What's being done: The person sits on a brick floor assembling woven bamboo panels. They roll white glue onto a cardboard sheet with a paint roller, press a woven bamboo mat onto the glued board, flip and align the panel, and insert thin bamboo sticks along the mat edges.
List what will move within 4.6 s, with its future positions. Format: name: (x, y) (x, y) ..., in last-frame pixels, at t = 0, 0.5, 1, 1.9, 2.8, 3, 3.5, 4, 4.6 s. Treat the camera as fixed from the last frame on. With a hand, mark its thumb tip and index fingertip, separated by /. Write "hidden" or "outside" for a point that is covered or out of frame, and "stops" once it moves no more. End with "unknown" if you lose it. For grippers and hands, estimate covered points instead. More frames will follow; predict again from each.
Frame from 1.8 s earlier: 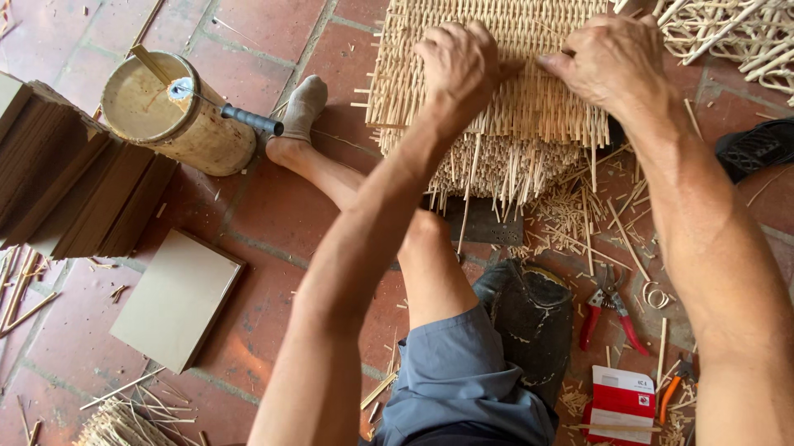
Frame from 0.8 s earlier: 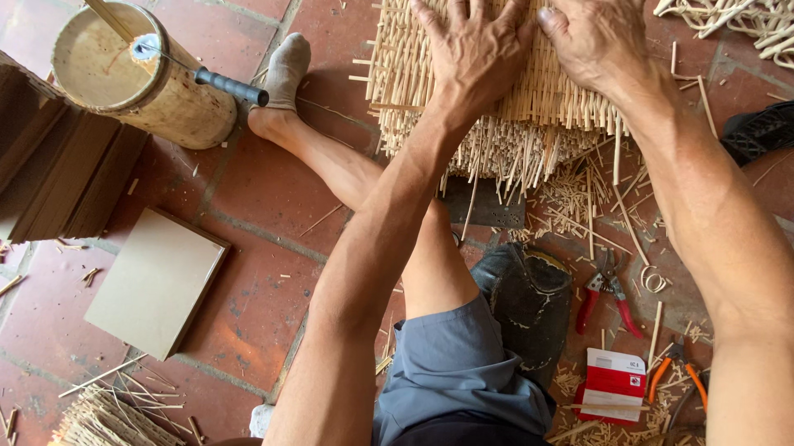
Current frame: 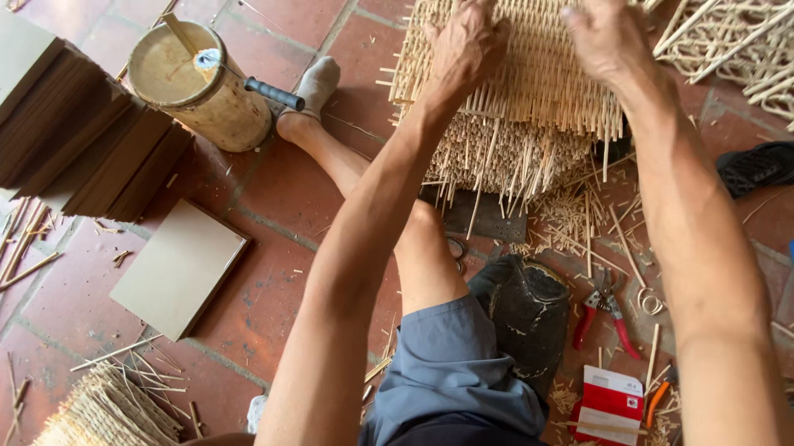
woven bamboo mat: hidden hidden outside (105, 440) (51, 376) (225, 356) (275, 313) stops
short flat bamboo stick: (376, 369) (376, 369) (376, 369) (376, 369) (376, 369) (376, 369) (376, 369) (376, 369) (343, 347)
left hand: (511, 11)/outside (221, 235)/(218, 233) (260, 381)/(270, 394) outside outside (136, 440)/(125, 433) (262, 387)/(263, 365) (296, 341)/(289, 330) (291, 353)/(283, 349)
right hand: (548, 21)/(555, 5) (328, 266)/(316, 240) (302, 273)/(311, 271) (323, 282)/(312, 266) (272, 261)/(271, 282) (277, 250)/(266, 267) (362, 220)/(358, 216) (392, 231)/(398, 227) (377, 357)/(379, 352)

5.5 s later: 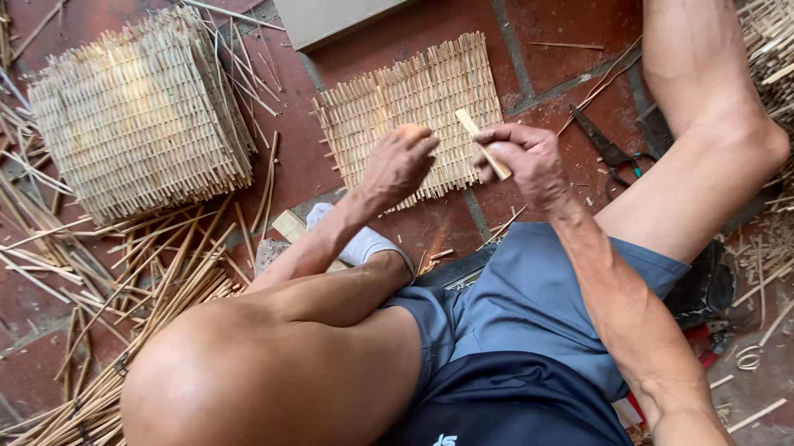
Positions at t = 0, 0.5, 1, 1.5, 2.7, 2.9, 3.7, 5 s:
short flat bamboo stick: (481, 142) (494, 48) (494, 52) (460, 61) (379, 80) (382, 78) (351, 89) (512, 193)
left hand: (435, 156)/(437, 138) (506, 168)/(512, 116) (504, 171)/(510, 119) (491, 178)/(494, 121) (463, 187)/(456, 136) (464, 187)/(458, 136) (449, 176)/(448, 142) (486, 145)/(496, 113)
right hand: (490, 149)/(480, 126) (496, 44)/(489, 39) (497, 46)/(489, 49) (457, 56)/(453, 59) (382, 80)/(379, 78) (383, 73)/(382, 75) (351, 91)/(345, 89) (517, 206)/(526, 212)

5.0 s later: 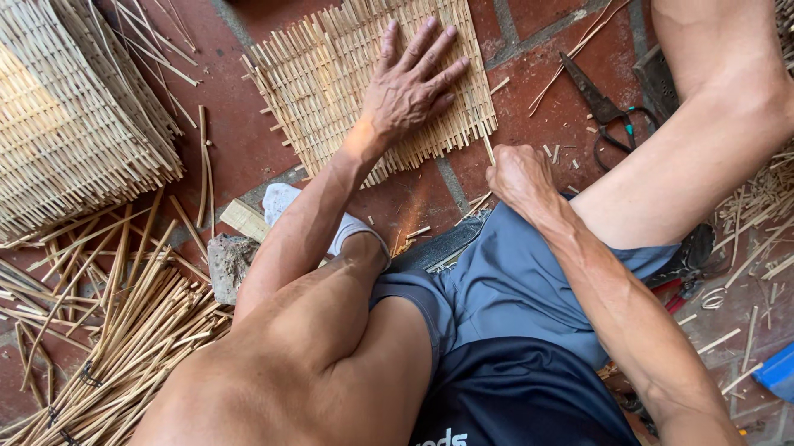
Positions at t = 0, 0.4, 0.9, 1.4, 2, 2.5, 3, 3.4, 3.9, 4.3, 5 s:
short flat bamboo stick: (489, 150) (464, 161) (457, 159) (432, 169) (431, 168) (400, 178) (389, 179) (370, 182) (386, 191) (447, 164) (435, 168)
left hand: (458, 96)/(468, 54) (439, 90)/(450, 41) (436, 97)/(442, 47) (415, 96)/(413, 40) (418, 100)/(415, 45) (390, 97)/(381, 42) (392, 97)/(383, 42) (394, 97)/(384, 41) (394, 101)/(385, 43) (412, 100)/(394, 35) (420, 105)/(421, 55)
right hand: (494, 164)/(503, 170) (476, 178)/(487, 183) (465, 171)/(475, 179) (442, 185)/(455, 188) (438, 178)/(450, 184) (414, 194)/(429, 197) (402, 192)/(416, 194) (391, 199)/(402, 201) (405, 201)/(417, 200) (457, 178)/(472, 182) (442, 180)/(452, 188)

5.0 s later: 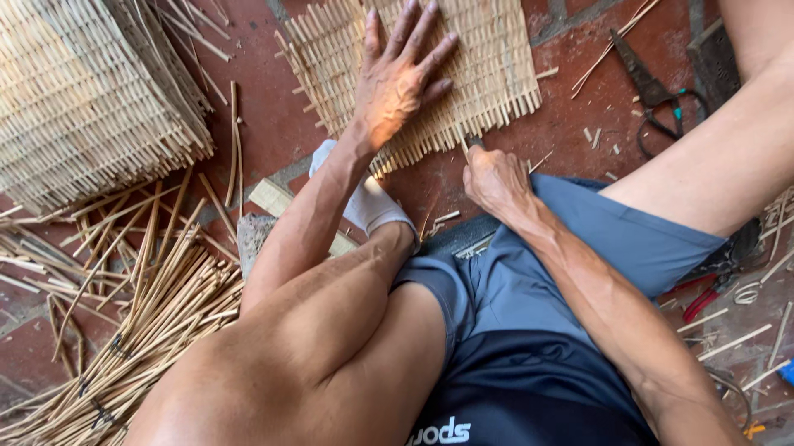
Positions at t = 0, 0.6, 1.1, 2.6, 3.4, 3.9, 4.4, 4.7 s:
woven bamboo mat: (412, 68) (412, 68) (412, 68) (418, 53) (407, 33) (407, 33) (407, 33) (406, 41)
short flat bamboo stick: (465, 150) (481, 167) hidden (482, 156) stops
left hand: (452, 83)/(456, 30) (403, 46)/(406, 4) (398, 42)/(389, 1) (423, 119)/(399, 69) (414, 117)/(407, 89) (409, 107)/(408, 92) (415, 111)/(407, 94) (428, 121)/(407, 96)
right hand: (470, 164)/(481, 171) (481, 181)/(504, 181) (419, 130)/(428, 137) (436, 160)/(429, 142) outside/(384, 4) outside outside outside

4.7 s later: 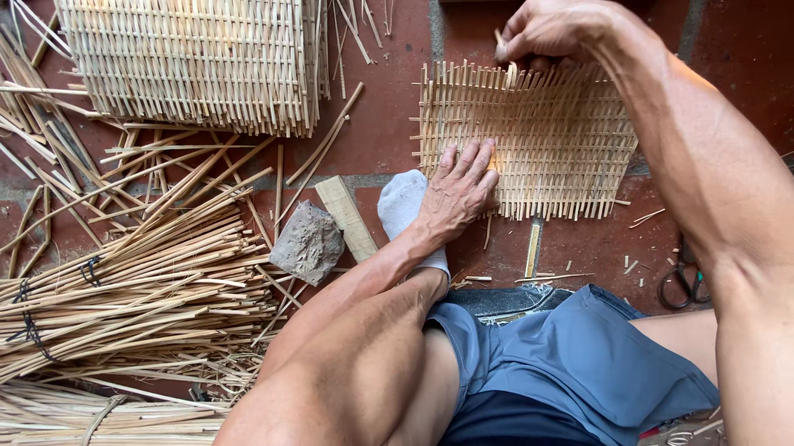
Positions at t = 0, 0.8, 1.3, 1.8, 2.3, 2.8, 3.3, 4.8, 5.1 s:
left hand: (493, 200)/(487, 172) (484, 189)/(485, 166) (501, 186)/(488, 146) (502, 161)/(499, 93) (468, 218)/(470, 174) (448, 221)/(447, 183) (448, 223)/(446, 185) (452, 216)/(448, 180) (454, 216)/(452, 179)
right hand: (494, 52)/(503, 67) (496, 61)/(501, 67) (585, 71)/(574, 52) outside outside outside outside outside outside

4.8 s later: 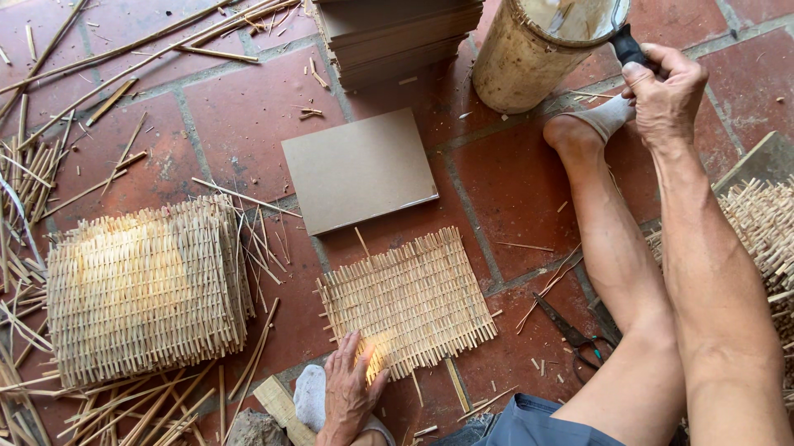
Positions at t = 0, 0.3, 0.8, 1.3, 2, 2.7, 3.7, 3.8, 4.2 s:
paint roller with dark handle: (614, 31) (601, 39) (693, 23) (452, 142) (448, 142) (447, 115) (331, 190) (346, 229) (405, 161)
right hand: (630, 71)/(634, 51) (620, 90)/(630, 63) (680, 42)/(692, 13) (496, 169)/(492, 151) (484, 142)/(487, 128) (482, 114)/(486, 100) (348, 231)/(357, 234) (358, 270)/(371, 272) (442, 163)/(441, 144)

